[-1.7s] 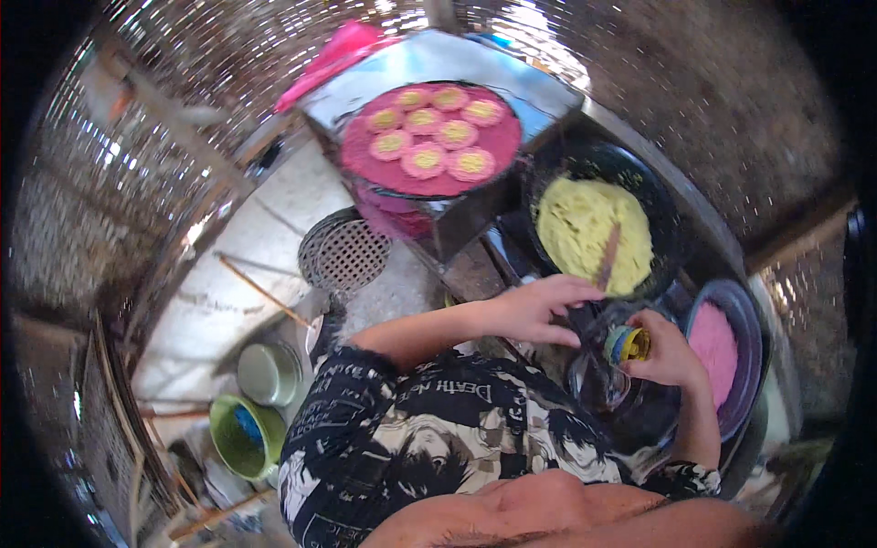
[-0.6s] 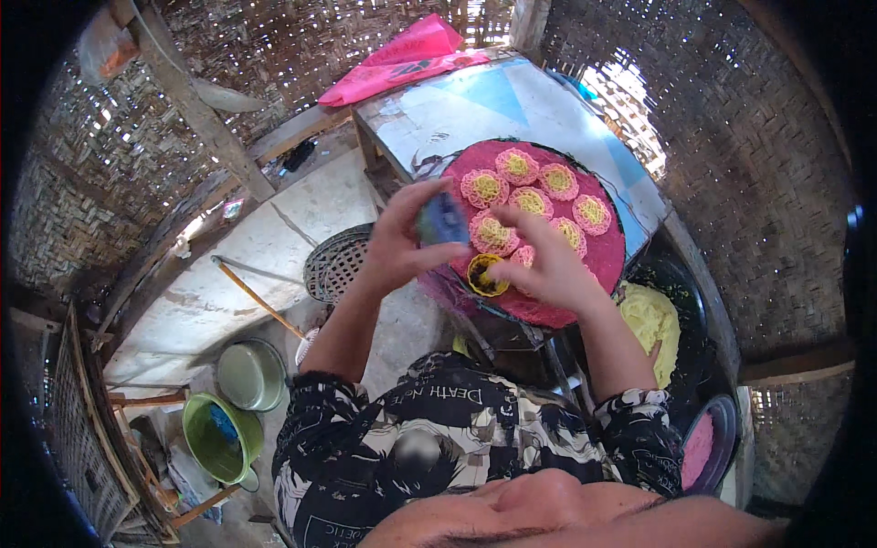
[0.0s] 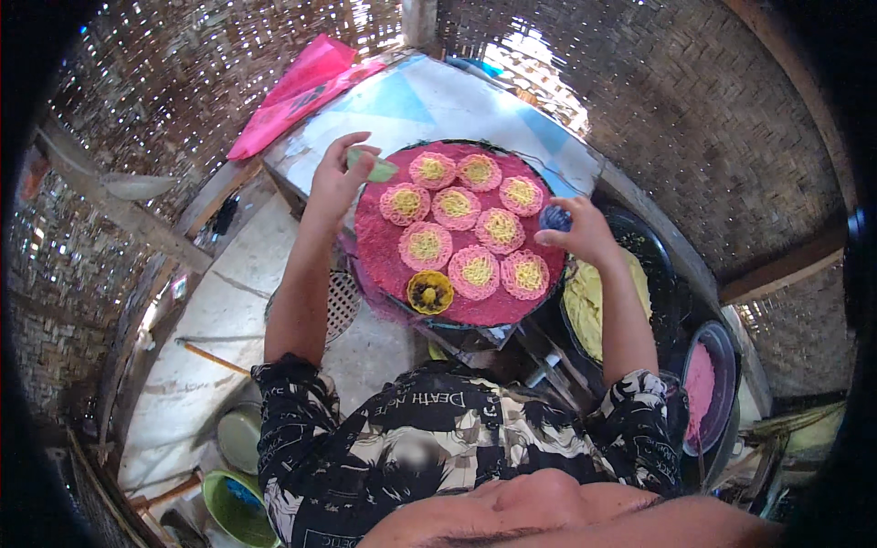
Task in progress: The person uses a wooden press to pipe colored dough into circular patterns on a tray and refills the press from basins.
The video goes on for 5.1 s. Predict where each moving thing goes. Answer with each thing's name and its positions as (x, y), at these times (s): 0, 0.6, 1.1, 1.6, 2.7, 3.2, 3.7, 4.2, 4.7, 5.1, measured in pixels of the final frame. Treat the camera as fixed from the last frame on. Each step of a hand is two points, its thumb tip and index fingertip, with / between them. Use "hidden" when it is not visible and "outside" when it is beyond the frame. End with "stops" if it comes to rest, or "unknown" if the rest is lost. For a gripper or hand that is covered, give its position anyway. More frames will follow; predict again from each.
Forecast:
blue plastic mold: (555, 221) (562, 245) (569, 232) stops
green plastic mold: (371, 166) (392, 158) (412, 162) stops
white bucket: hidden hidden hidden (632, 461) (547, 429) (544, 482) (590, 486) (592, 472) (587, 469) (591, 476)
stack of pink and yellow molds: hidden hidden hidden hidden (541, 420) (541, 420) (566, 416) (601, 409) (651, 395) (629, 413)
left hand: (371, 154)/(367, 136) (406, 169)/(380, 130) (402, 189)/(376, 132) (510, 344)/(509, 309) (507, 427)/(513, 422) (532, 476)/(539, 456) (562, 484)/(568, 462) (560, 474)/(568, 450) stops
right hand: (538, 241)/(555, 203) (565, 243)/(591, 207) (657, 313)/(681, 284) (697, 502)/(691, 493) (533, 445)/(533, 446) (541, 518)/(540, 513) (534, 458)/(545, 437) (539, 461)/(551, 434) (654, 423)/(679, 405) (579, 446)/(589, 438)

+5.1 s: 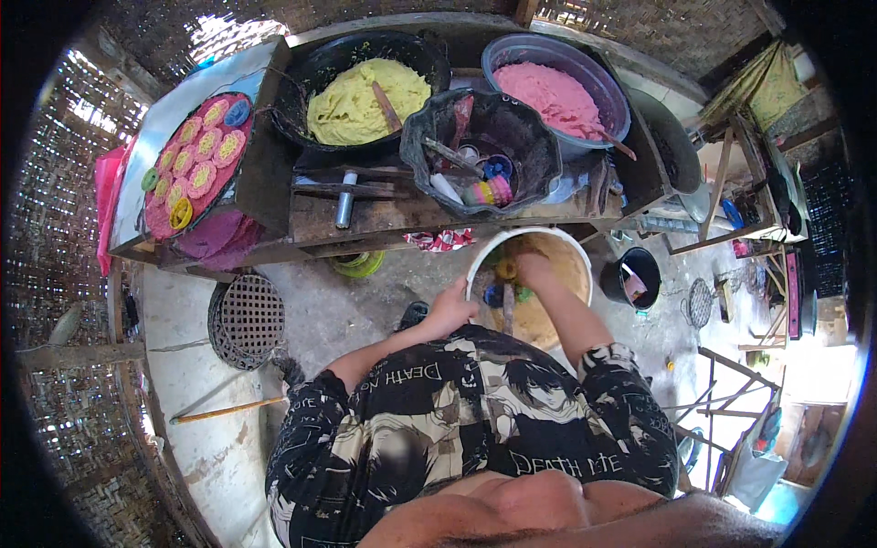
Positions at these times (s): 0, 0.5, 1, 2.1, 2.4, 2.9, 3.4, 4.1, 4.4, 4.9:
light green plastic mold: hidden hidden hidden (515, 174) (488, 146) stops
reddish pink plastic mold: hidden hidden hidden (506, 233) (498, 250) (487, 274) (487, 274) (487, 274) (524, 294) (504, 108)
nested green and blue molds: (493, 295) (493, 295) (493, 295) (493, 295) (493, 295) (493, 295) (493, 295) (505, 223) (509, 191) (515, 139)
right hand: (512, 268)/(518, 253) (518, 273)/(523, 248) (520, 311)/(520, 284) (532, 195)/(528, 178) (487, 145)/(488, 133) (503, 302)/(498, 285) (479, 307)/(483, 271) (470, 321)/(471, 303) (536, 326)/(530, 312) (515, 154)/(522, 126)

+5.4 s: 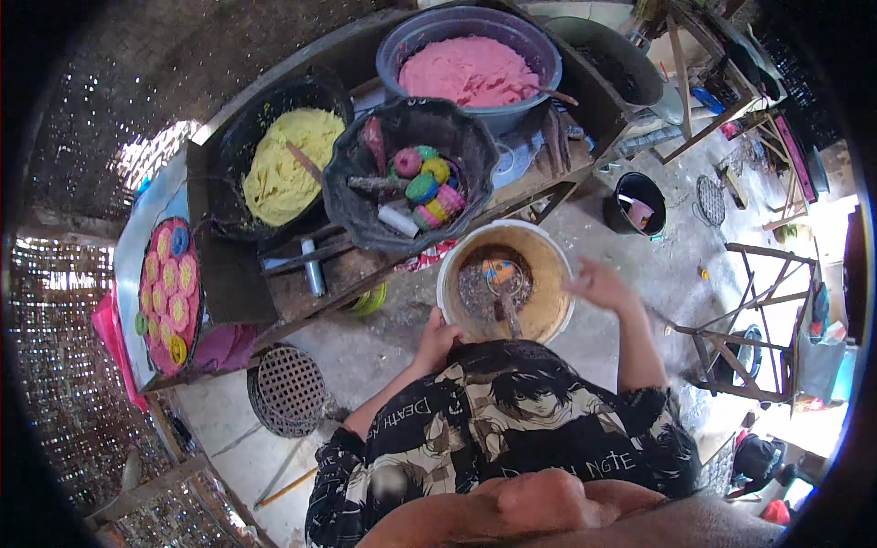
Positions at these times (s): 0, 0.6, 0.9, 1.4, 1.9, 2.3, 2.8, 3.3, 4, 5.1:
white bucket: (506, 285) (546, 289) (521, 262) (512, 234) stops
light green plastic mold: (426, 153) (426, 153) (426, 153) (426, 153) (426, 153) (426, 153) (438, 150) (415, 150) (146, 227) (135, 244)
round tray with pink dough rosettes: (169, 295) (169, 295) (169, 295) (169, 295) (169, 295) (169, 295) (169, 295) (169, 295) (195, 284) (175, 273)
left hand: (461, 331)/(458, 311) (495, 290)/(490, 270) (506, 248)/(503, 231) (449, 285)/(446, 273) (470, 295)/(465, 279) (425, 314)/(419, 289) (296, 321)/(285, 302) (264, 297)/(255, 283) (199, 378)/(202, 372) (160, 340)/(168, 333)
right hand: (566, 284)/(578, 261) (572, 322)/(570, 318) (532, 288)/(535, 288) (512, 253)/(514, 256) (523, 299)/(522, 309) (521, 179)/(519, 155) (442, 200)/(443, 172) (434, 161)/(409, 140) (154, 239)/(141, 211) (167, 236)/(156, 201)

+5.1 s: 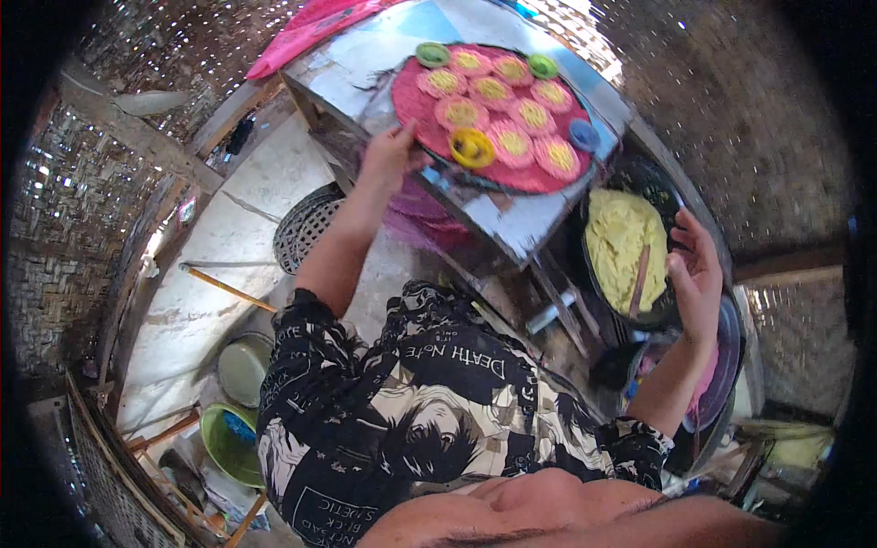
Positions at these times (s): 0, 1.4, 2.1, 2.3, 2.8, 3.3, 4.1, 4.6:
dark woven lattice tray: hidden hidden (501, 372) (526, 419) (618, 505) (650, 375) stops
round pink-purple mat: hidden hidden (408, 195) (408, 195) (395, 180) (395, 175) (590, 350) (716, 373)
left hand: (413, 119)/(422, 126) (322, 282)/(316, 274) (384, 268)/(385, 258) (410, 246)/(411, 235) (423, 204)/(427, 188) (395, 196)/(395, 190) (613, 382)/(632, 372) (670, 423)/(685, 425)
right hand: (669, 257)/(686, 214) (514, 285)/(516, 282) (522, 420)/(530, 414) (538, 467)/(538, 463) outside (652, 432)/(653, 428) (672, 435)/(678, 435) (692, 437)/(692, 417)

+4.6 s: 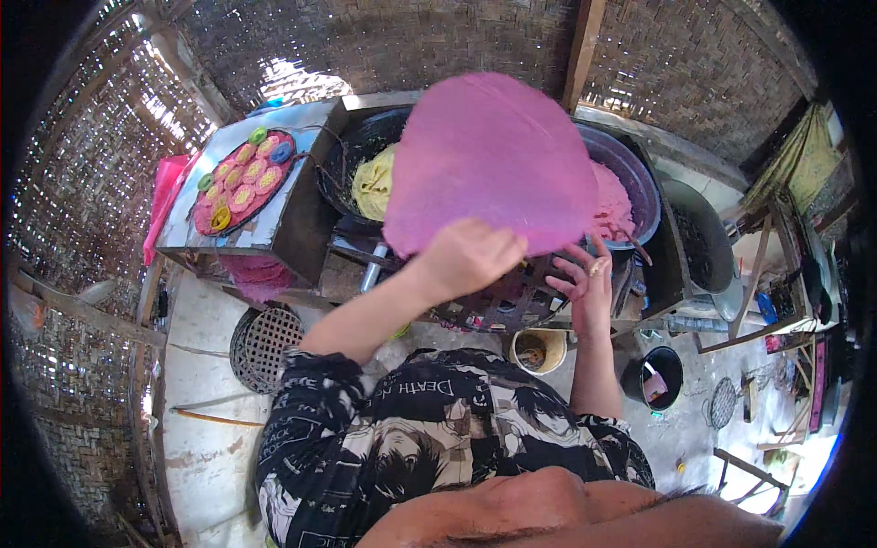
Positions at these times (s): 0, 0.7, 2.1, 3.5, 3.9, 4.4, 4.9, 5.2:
round pink-purple mat: (491, 167) (490, 244) (498, 246) stops
wooden dough press: (623, 285) (623, 285) (646, 320) (465, 129) (353, 137) (306, 173) (261, 200) (269, 216)
wooden spatula with pink dough: (640, 249) (640, 249) (640, 249) (640, 249) (640, 249) (608, 251) (640, 245) (658, 211)
left hand: (500, 259)/(520, 243) (501, 330)/(512, 314) (514, 308)/(522, 272) (383, 142)/(399, 128) (275, 148)/(303, 115) (235, 212)/(254, 182) (208, 236)/(222, 212) (217, 253)/(231, 236)
right hand: (601, 254)/(592, 239) (568, 290)/(583, 255) (643, 387)/(647, 358) (624, 164)/(665, 188) (574, 174)/(580, 159) (585, 225)/(586, 225) (621, 228)/(622, 227) (638, 208)/(638, 208)

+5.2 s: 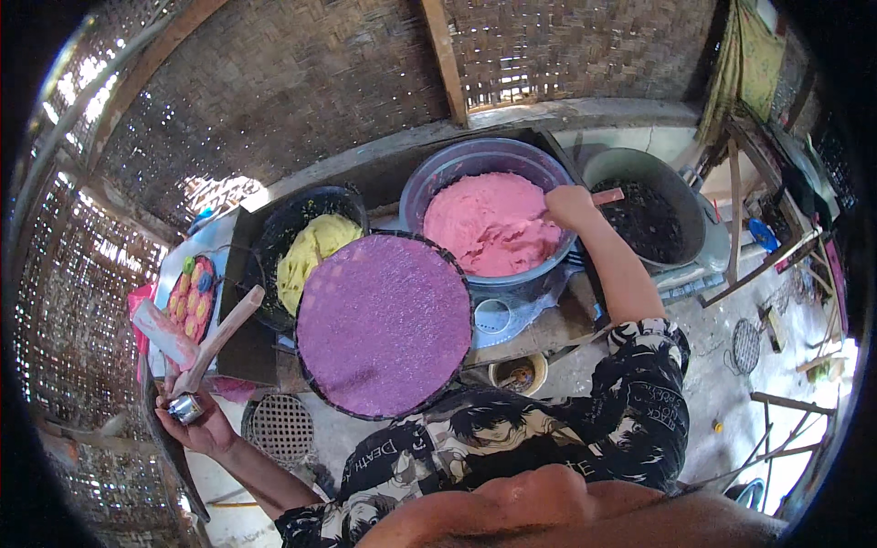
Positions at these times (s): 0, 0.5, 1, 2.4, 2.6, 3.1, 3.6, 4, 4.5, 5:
wooden dough press: (181, 377) (183, 417) (183, 403) (290, 339) (297, 336) (261, 343) (275, 323) (244, 321) (279, 267) (231, 292)
wooden spatula with pink dough: (578, 204) (557, 243) (518, 207) (228, 347) (243, 351) (285, 300) (238, 324) (215, 285) (283, 238) (483, 212)
left hand: (158, 415)/(160, 404) (163, 449)/(160, 434) (169, 375)/(159, 367) (284, 321)/(277, 304) (295, 321)/(293, 305) (267, 324)/(270, 291) (269, 317)/(257, 295) (234, 299)/(231, 277) (279, 252)/(273, 215) (226, 272)/(227, 257)
right hand: (554, 210)/(556, 209) (537, 250)/(539, 246) (515, 214)/(510, 212) (286, 312)/(263, 310) (288, 334)/(269, 331) (331, 289)/(323, 266) (270, 316)/(285, 290) (296, 255)/(292, 252) (348, 234)/(365, 222) (487, 209)/(509, 199)

